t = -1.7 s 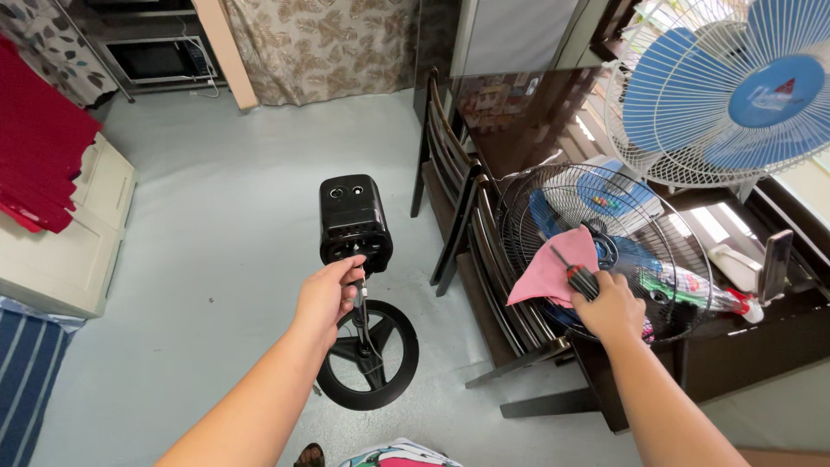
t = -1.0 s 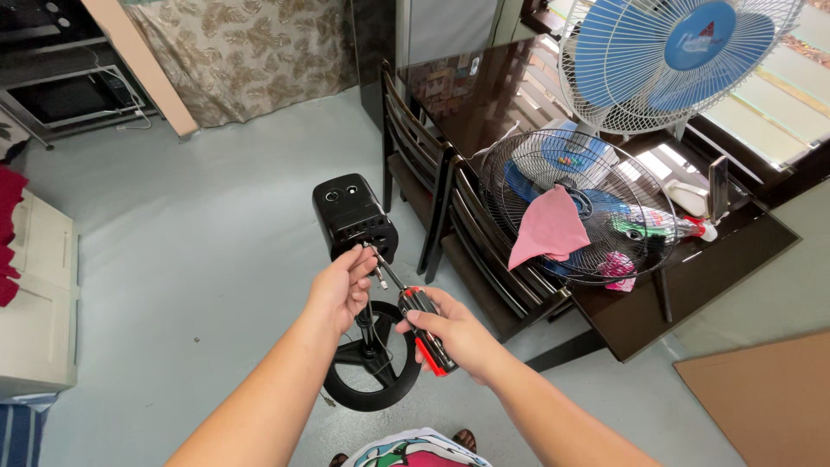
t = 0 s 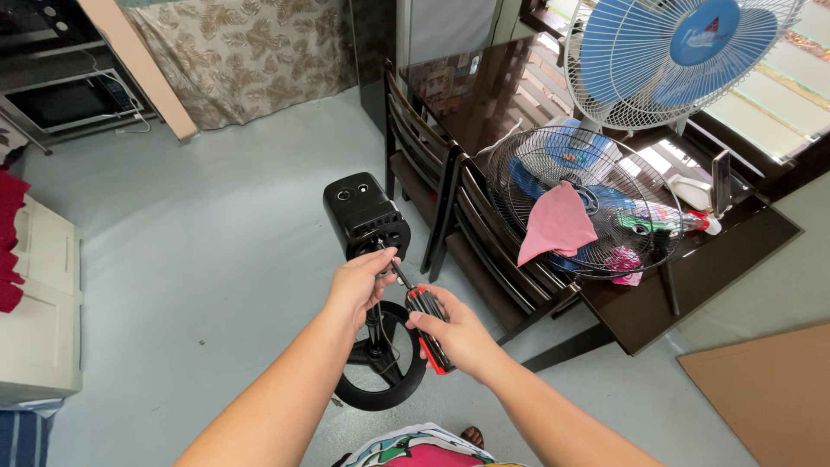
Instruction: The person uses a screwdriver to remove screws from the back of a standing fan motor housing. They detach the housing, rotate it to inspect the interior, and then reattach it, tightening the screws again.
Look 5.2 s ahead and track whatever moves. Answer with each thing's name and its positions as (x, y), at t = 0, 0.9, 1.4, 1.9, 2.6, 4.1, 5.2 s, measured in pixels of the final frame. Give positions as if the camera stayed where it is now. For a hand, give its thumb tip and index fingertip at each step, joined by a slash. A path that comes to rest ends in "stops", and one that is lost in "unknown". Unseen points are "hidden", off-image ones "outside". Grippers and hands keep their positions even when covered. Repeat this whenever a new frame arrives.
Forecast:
red and black screwdriver: (428, 323) (425, 306) (425, 316) (427, 316) (428, 314) stops
right hand: (414, 316)/(415, 292) (422, 328)/(427, 272) (409, 310)/(417, 279) (427, 288)/(409, 295) (438, 297)/(415, 302) (436, 301)/(421, 316) (441, 291)/(415, 313)

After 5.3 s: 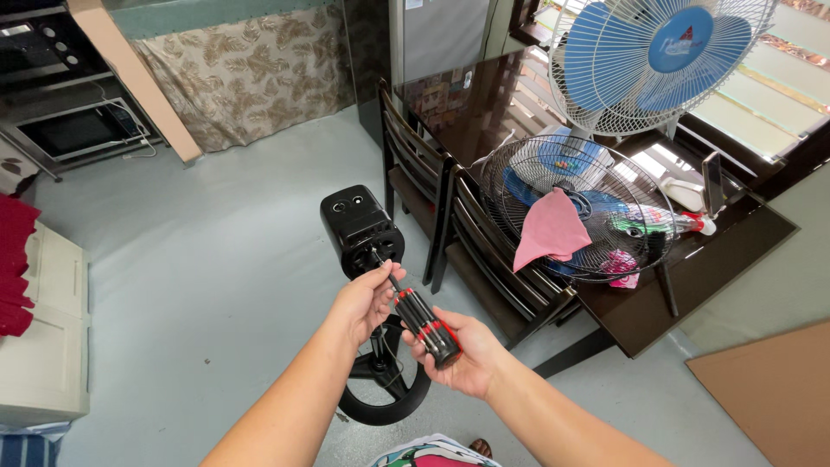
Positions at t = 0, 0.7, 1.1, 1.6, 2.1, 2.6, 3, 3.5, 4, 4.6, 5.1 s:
red and black screwdriver: (423, 322) (422, 318) (421, 315) (423, 316) (422, 318) (426, 316) (444, 308) (548, 239) (563, 251) (553, 239) (553, 239)
left hand: (385, 263)/(396, 267) (383, 262)/(392, 264) (386, 260)/(395, 271) (387, 262)/(395, 267) (387, 263)/(393, 271) (386, 261)/(395, 271) (390, 263)/(397, 270) (459, 254)/(463, 262) (504, 282)/(505, 286) (527, 246)/(529, 250) (539, 244)/(538, 246)
right hand: (437, 305)/(408, 322) (432, 302)/(415, 313) (433, 298)/(413, 311) (433, 295)/(412, 311) (425, 294)/(410, 311) (424, 293)/(411, 309) (445, 273)/(411, 304) (546, 258)/(551, 222) (575, 263)/(577, 240) (696, 171)/(695, 158) (610, 188)/(605, 194)

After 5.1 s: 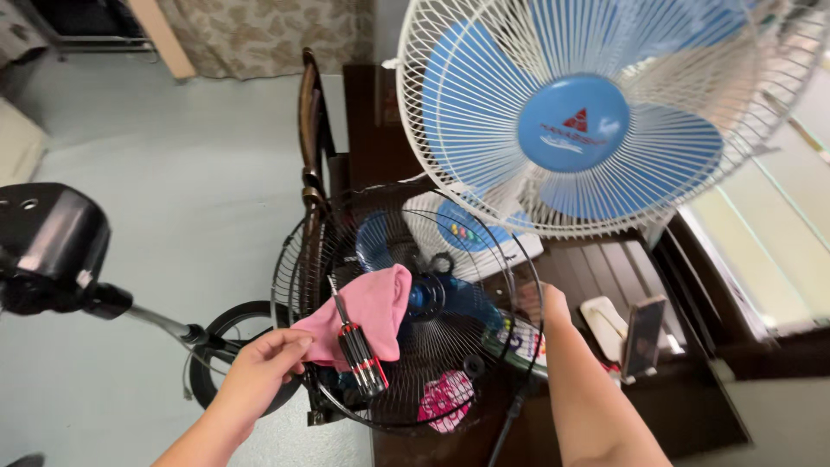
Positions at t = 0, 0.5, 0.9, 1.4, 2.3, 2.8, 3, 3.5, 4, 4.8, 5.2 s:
black standing fan with motor housing: (47, 246) (47, 246) (47, 246) (47, 246) (24, 210) (67, 173) (71, 158) (77, 137) stops
left hand: (305, 343)/(314, 343) (267, 346)/(279, 346) (231, 360)/(245, 358) outside outside/(10, 173) (24, 156)/(55, 135) (29, 131)/(62, 117) (40, 101)/(72, 97) (49, 97)/(78, 96) (48, 100)/(79, 97) (43, 102)/(74, 97)
right hand: (530, 286)/(523, 290) (546, 301)/(542, 296) (528, 294)/(534, 280) (119, 335)/(135, 315) (56, 278)/(73, 270) (94, 224)/(107, 217) (89, 206)/(99, 199) (77, 163)/(86, 158) (81, 154)/(91, 148) (69, 150)/(75, 142) (64, 147)/(64, 146)

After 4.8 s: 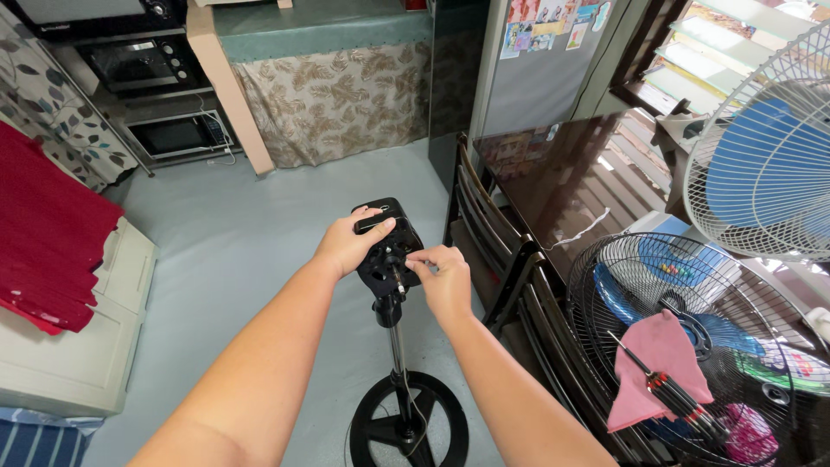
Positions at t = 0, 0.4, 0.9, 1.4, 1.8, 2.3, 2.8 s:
black standing fan with motor housing: (386, 246) (387, 247) (390, 249) (397, 252) (397, 256) (401, 264) (402, 264)
left hand: (390, 224)/(382, 214) (392, 226)/(382, 215) (393, 230)/(382, 219) (408, 234)/(389, 220) (412, 240)/(386, 224) (417, 249)/(392, 229) (418, 251)/(392, 230)
right hand: (410, 264)/(412, 256) (408, 262)/(410, 261) (412, 268)/(423, 257) (421, 272)/(425, 271) (427, 278)/(433, 281) (430, 277)/(427, 289) (430, 279)/(432, 291)

